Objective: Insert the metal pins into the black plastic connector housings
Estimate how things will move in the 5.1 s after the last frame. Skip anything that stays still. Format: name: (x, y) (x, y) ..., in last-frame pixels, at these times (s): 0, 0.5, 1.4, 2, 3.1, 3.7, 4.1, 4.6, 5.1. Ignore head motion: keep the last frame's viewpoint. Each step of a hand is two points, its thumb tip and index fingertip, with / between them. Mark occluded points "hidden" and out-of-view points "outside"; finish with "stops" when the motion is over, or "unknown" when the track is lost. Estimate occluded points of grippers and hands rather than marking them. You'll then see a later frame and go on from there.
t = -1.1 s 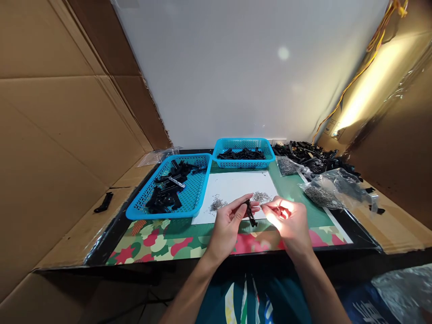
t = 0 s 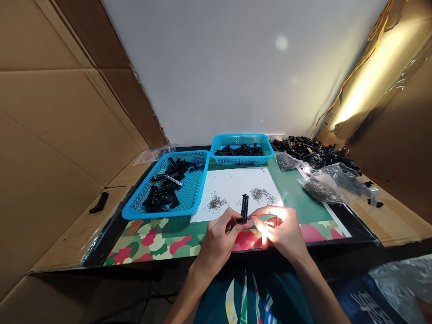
black plastic connector housing: (243, 212) (246, 215) (255, 221) (252, 223) (248, 224) (248, 215) (246, 218) (243, 215) (245, 212)
thin red-handled pick tool: (269, 221) (271, 245) (275, 233) (274, 215) (266, 217) (290, 197) (284, 195) stops
left hand: (243, 222)/(240, 224) (237, 221)/(242, 225) (246, 231)/(249, 233) (249, 226)/(248, 230) (251, 228)/(249, 233) (245, 220)/(243, 218) (247, 221)/(252, 219) (246, 221)/(252, 218) (245, 221)/(256, 216)
right hand: (251, 218)/(251, 223) (260, 225)/(251, 234) (259, 230)/(277, 245) (263, 211)/(253, 216) (251, 214)/(256, 227) (287, 198)/(282, 200) (278, 200)/(276, 200) (279, 198)/(278, 199) (279, 197)/(279, 200)

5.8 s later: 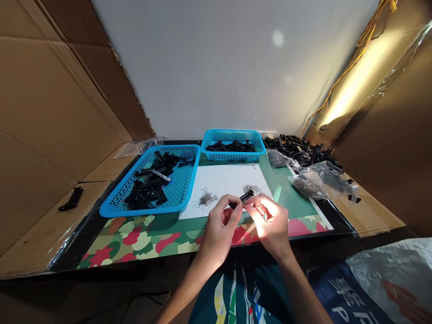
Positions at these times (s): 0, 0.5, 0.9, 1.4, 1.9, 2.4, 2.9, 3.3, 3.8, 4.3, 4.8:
black plastic connector housing: (242, 199) (243, 205) (241, 211) (242, 216) (241, 217) (243, 218) (243, 219) (244, 219) (243, 217) (234, 201) hidden
thin red-handled pick tool: (262, 212) (265, 213) (271, 209) (265, 212) (261, 212) (262, 212) (271, 204) (269, 207) (270, 203) (263, 195) (261, 138)
left hand: (242, 204)/(242, 211) (243, 211)/(246, 217) (241, 213)/(243, 204) (244, 218)/(246, 214) (243, 219)/(245, 215) (246, 221)/(247, 216) (246, 223)/(247, 218) (246, 222)/(249, 217) (243, 218)/(248, 213) (231, 205)/(238, 197) (177, 179)/(179, 176)
right hand: (248, 204)/(245, 209) (249, 209)/(249, 214) (259, 210)/(264, 216) (257, 213)/(260, 219) (254, 213)/(261, 219) (258, 213)/(266, 222) (260, 202)/(260, 205) (256, 202)/(259, 211) (258, 197)/(257, 202) (246, 191)/(245, 198) (246, 142)/(248, 145)

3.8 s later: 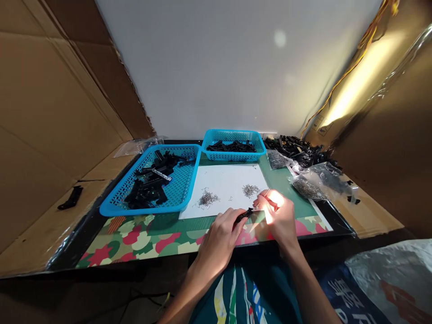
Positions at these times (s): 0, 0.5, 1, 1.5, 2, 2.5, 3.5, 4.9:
black plastic connector housing: (243, 216) (235, 200) hidden hidden hidden hidden hidden hidden
black plastic connector housing: hidden hidden hidden hidden (149, 171) (140, 172) (241, 212) (244, 220)
thin red-handled pick tool: (271, 202) (264, 195) (262, 138) (265, 150) (268, 182) (268, 191) (266, 217) (265, 215)
left hand: (243, 218)/(248, 212) (231, 204)/(239, 197) (178, 178)/(179, 175) (167, 176)/(165, 179) (156, 168)/(153, 175) (155, 169)/(156, 172) (239, 219)/(245, 225) (246, 227)/(248, 216)
right hand: (258, 197)/(257, 202) (246, 190)/(245, 197) (247, 141)/(249, 145) (256, 154)/(257, 155) (263, 190)/(261, 190) unknown

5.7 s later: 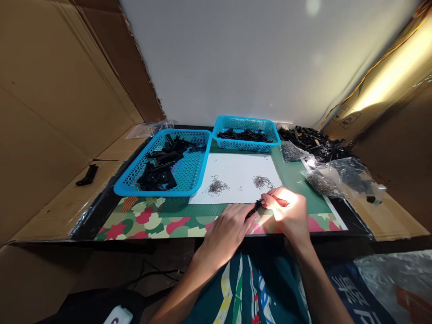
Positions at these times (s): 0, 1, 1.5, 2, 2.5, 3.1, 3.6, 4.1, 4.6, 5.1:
black plastic connector housing: (253, 210) (222, 188) (224, 187) (225, 189) (227, 188) (237, 195) (242, 198) (250, 205) (242, 210) (239, 214)
thin red-handled pick tool: (277, 201) (248, 183) (247, 179) (245, 198) (254, 207) (258, 219) (263, 213) (273, 216) (272, 201) (267, 201)
left hand: (255, 217)/(258, 207) (229, 195)/(233, 196) (231, 194)/(235, 193) (231, 193)/(234, 200) (225, 195)/(231, 201) (235, 208)/(231, 186) (240, 210)/(240, 188) (246, 208)/(251, 199) (247, 212)/(247, 209) (247, 213)/(247, 210)
right hand: (264, 196)/(265, 202) (243, 184)/(241, 188) (241, 182)/(242, 189) (237, 195)/(228, 198) (239, 202)/(232, 203) (244, 209)/(238, 211) (242, 211)/(240, 212) (256, 206)/(249, 215) (263, 205)/(250, 206) (252, 196)/(252, 206)

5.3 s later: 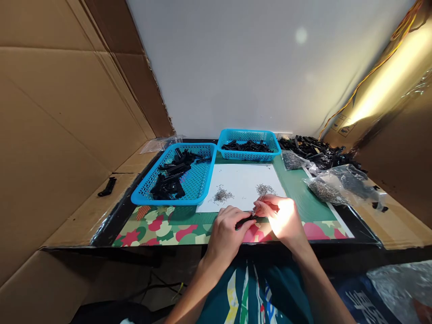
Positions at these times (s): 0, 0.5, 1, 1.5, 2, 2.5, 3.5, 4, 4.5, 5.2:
black plastic connector housing: (245, 221) (244, 218) (228, 140) hidden hidden hidden hidden hidden hidden hidden
black plastic connector housing: hidden hidden hidden hidden hidden (175, 171) (263, 200) (262, 201) (257, 199) (261, 209)
thin red-handled pick tool: (269, 206) (268, 208) (296, 198) (290, 199) (290, 201) (292, 200) (281, 207) (284, 210) (277, 213) (280, 206)
left hand: (253, 219)/(253, 217) (251, 216)/(252, 216) (236, 143)/(234, 142) (215, 141)/(212, 143) (183, 200)/(180, 196) (186, 165)/(176, 170) (264, 207)/(267, 217) (265, 211)/(263, 223) (259, 207)/(260, 217) (262, 216)/(265, 210)
right hand: (255, 201)/(257, 212) (259, 204)/(257, 215) (291, 194)/(283, 199) (283, 199)/(286, 206) (287, 200)/(287, 208) (287, 201)/(287, 206) (271, 205)/(275, 214) (267, 209)/(267, 216) (262, 210)/(260, 217) (272, 208)/(279, 213)

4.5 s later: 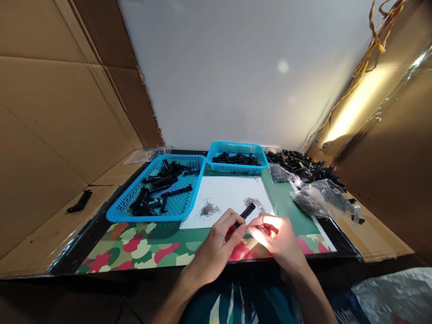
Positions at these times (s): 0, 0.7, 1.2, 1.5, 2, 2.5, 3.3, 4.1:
black plastic connector housing: (244, 215) (249, 226) (250, 226) (249, 225) (249, 225) (250, 223) (218, 206) (218, 206)
thin red-handled pick tool: (265, 229) (268, 221) (264, 221) (271, 222) (274, 216) (269, 216) (239, 210) (236, 214)
left hand: (246, 224)/(247, 235) (250, 233)/(253, 227) (250, 232)/(252, 228) (249, 231)/(251, 227) (250, 232)/(251, 228) (250, 232)/(252, 228) (225, 214)/(228, 216) (226, 216)/(230, 217)
right hand: (250, 227)/(248, 234) (260, 224)/(267, 230) (258, 221)/(268, 229) (264, 218)/(260, 225) (261, 209)/(262, 215) (256, 210)/(259, 217) (235, 211)/(233, 216) (237, 214)/(234, 219)

